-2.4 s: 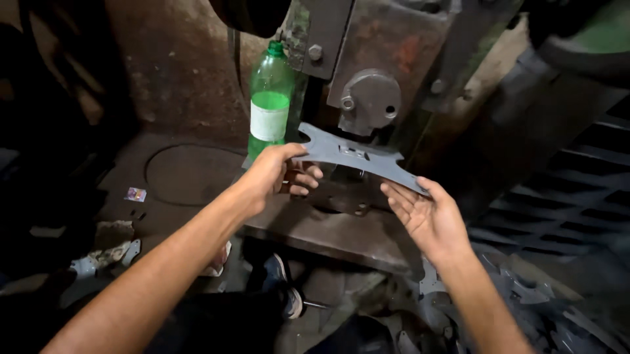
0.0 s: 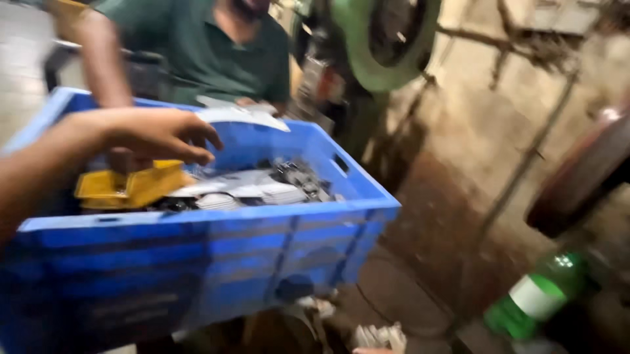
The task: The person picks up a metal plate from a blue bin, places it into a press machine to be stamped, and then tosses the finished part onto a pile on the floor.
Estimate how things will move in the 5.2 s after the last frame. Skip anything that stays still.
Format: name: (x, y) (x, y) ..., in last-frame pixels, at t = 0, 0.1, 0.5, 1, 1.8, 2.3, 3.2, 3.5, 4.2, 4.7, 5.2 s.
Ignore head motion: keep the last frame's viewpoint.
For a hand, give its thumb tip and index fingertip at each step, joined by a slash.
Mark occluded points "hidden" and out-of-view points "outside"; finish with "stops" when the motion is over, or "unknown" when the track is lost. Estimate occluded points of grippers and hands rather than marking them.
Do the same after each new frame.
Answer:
gray X-shaped metal plate: (239, 113) (239, 113) (239, 113) (239, 113) (239, 113) (239, 113) (239, 113) (239, 113) (265, 123) (442, 258) outside
left hand: (209, 165)/(220, 152) (190, 168)/(197, 158) (173, 213)/(178, 211) (172, 209)/(179, 208) (171, 210)/(178, 207) (174, 212)/(179, 209) (180, 142)/(179, 151) (175, 105)/(188, 141) (205, 110)/(214, 138) (373, 252)/(376, 265) (508, 350)/outside

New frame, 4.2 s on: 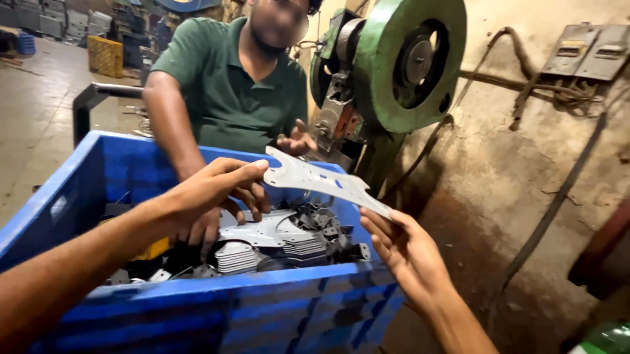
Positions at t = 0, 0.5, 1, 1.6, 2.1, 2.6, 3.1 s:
gray X-shaped metal plate: (323, 181) (553, 347) outside outside outside outside outside
left hand: (262, 167)/(266, 193) (447, 333)/(445, 345) outside outside outside outside outside
right hand: (396, 213)/(373, 209) outside outside outside outside outside outside

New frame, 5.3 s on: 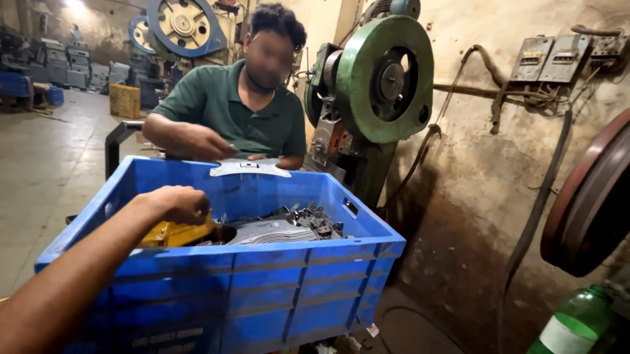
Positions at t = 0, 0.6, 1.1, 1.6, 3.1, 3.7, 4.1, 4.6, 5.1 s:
gray X-shaped metal plate: (250, 167) (250, 167) (250, 167) (250, 167) (250, 167) (250, 167) (250, 167) (268, 176) (323, 178)
left hand: (202, 226)/(204, 220) (191, 223)/(194, 216) (183, 239)/(185, 236) (201, 249)/(202, 248) (203, 247)/(206, 243) (204, 247)/(207, 244) (208, 206)/(207, 213) (230, 180)/(231, 201) (279, 180)/(289, 200)

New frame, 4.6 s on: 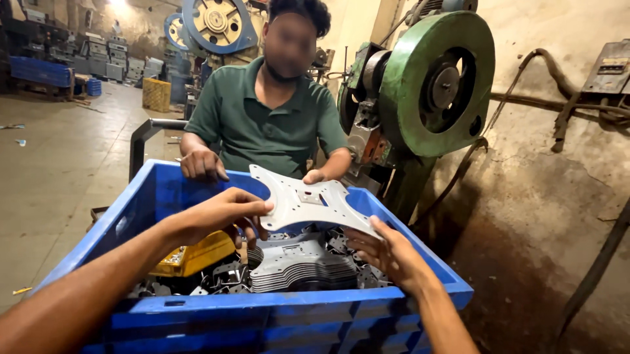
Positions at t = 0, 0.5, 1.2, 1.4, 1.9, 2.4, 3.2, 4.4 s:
gray X-shaped metal plate: (312, 201) (394, 221) outside outside outside outside outside outside
left hand: (268, 200)/(266, 221) (327, 209)/(336, 231) outside outside outside outside outside outside
right hand: (377, 217)/(357, 228) (481, 256)/(452, 250) outside outside outside outside outside outside

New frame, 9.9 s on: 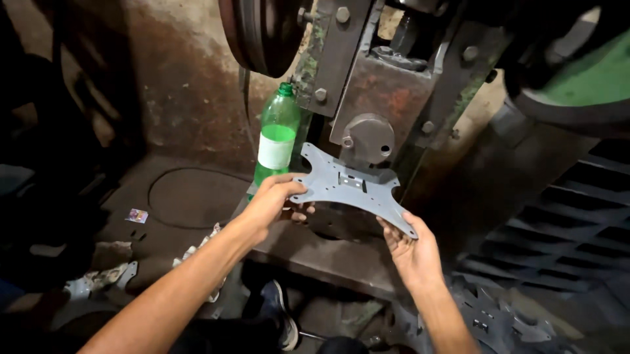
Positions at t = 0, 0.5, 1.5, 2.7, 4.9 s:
gray X-shaped metal plate: (351, 185) (345, 167) (346, 167) (349, 179) hidden
left hand: (302, 187)/(310, 179) (302, 170)/(310, 163) (306, 160)/(313, 157) (308, 177)/(316, 170) unknown
right hand: (407, 215)/(395, 212) (402, 195)/(389, 192) (407, 188)/(394, 185) (401, 201)/(391, 199) outside

